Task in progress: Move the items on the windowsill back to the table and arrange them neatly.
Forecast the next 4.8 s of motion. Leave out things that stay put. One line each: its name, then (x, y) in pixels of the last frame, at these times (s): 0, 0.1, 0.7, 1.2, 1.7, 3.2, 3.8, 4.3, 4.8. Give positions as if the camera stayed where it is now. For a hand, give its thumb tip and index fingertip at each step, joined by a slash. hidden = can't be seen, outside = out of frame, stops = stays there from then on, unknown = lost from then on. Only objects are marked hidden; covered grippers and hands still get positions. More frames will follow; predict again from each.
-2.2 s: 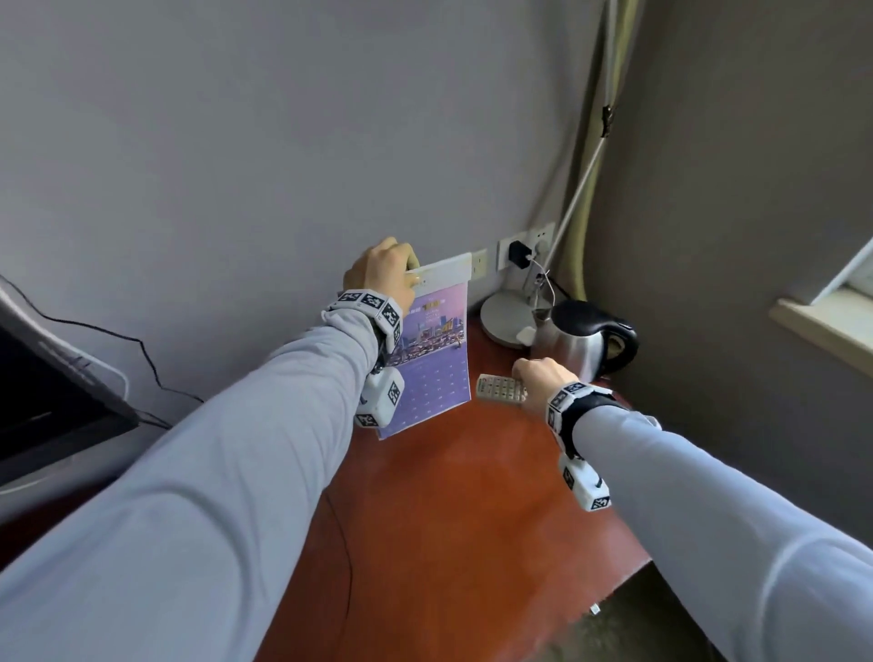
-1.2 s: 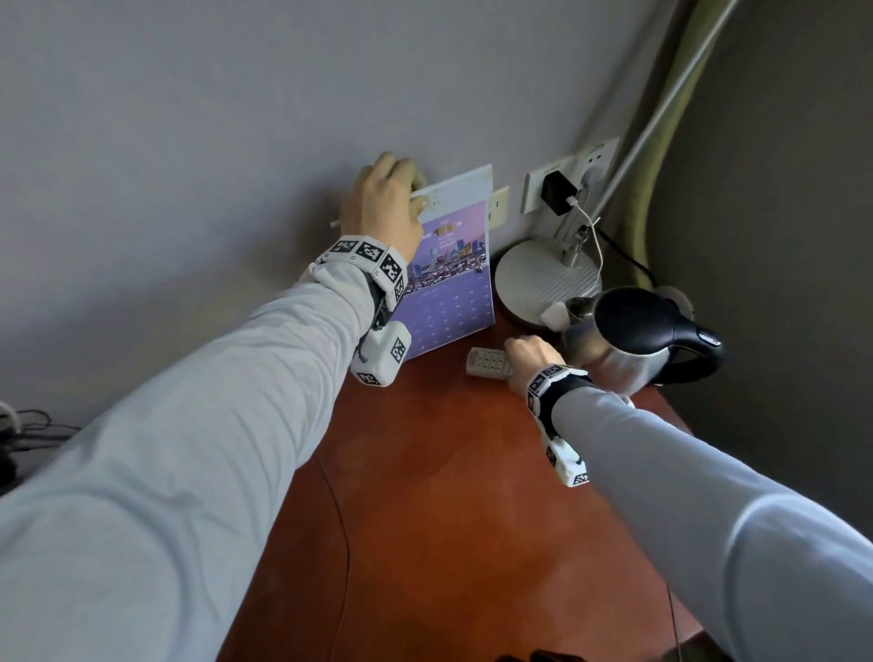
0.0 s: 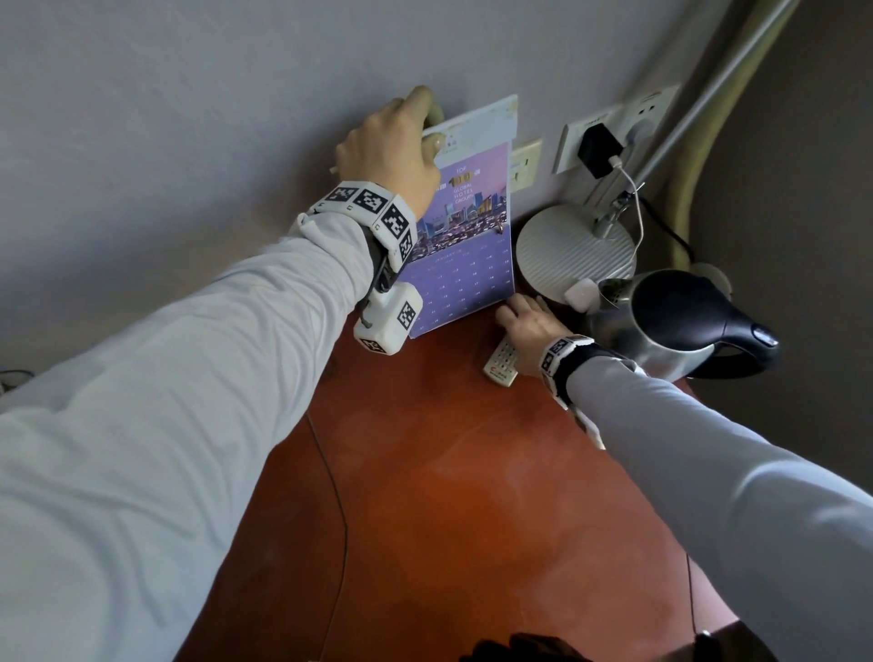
purple desk calendar: (450, 229) (451, 231) (448, 228) (449, 236) (467, 253) (473, 264) stops
left hand: (432, 137)/(428, 128) (432, 141)/(432, 130) (407, 154)/(423, 125) (409, 290)/(374, 222) (420, 317)/(385, 238) outside unknown
right hand: (522, 351)/(504, 320) (521, 328)/(514, 290) (509, 273)/(504, 236) (512, 281)/(511, 238) (530, 309)/(538, 251) unknown

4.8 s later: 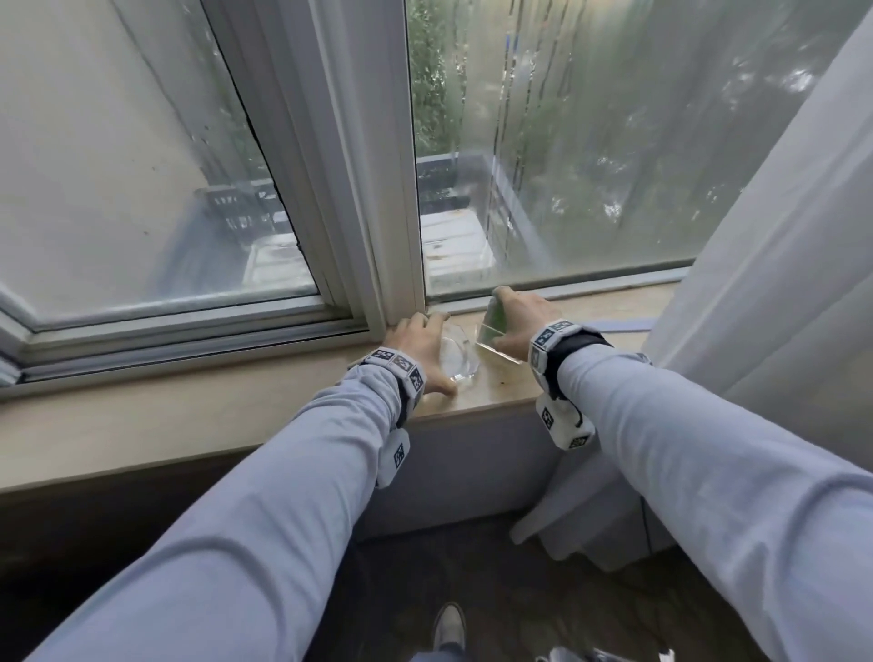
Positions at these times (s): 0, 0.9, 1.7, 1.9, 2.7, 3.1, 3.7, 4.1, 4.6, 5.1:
clear glass ashtray: (452, 358) outside hidden hidden outside outside outside outside outside outside
acrylic stand with green card: (502, 330) outside outside outside outside outside outside stops
left hand: (457, 389)/(444, 317) outside unknown
right hand: (495, 334)/(497, 313) outside unknown

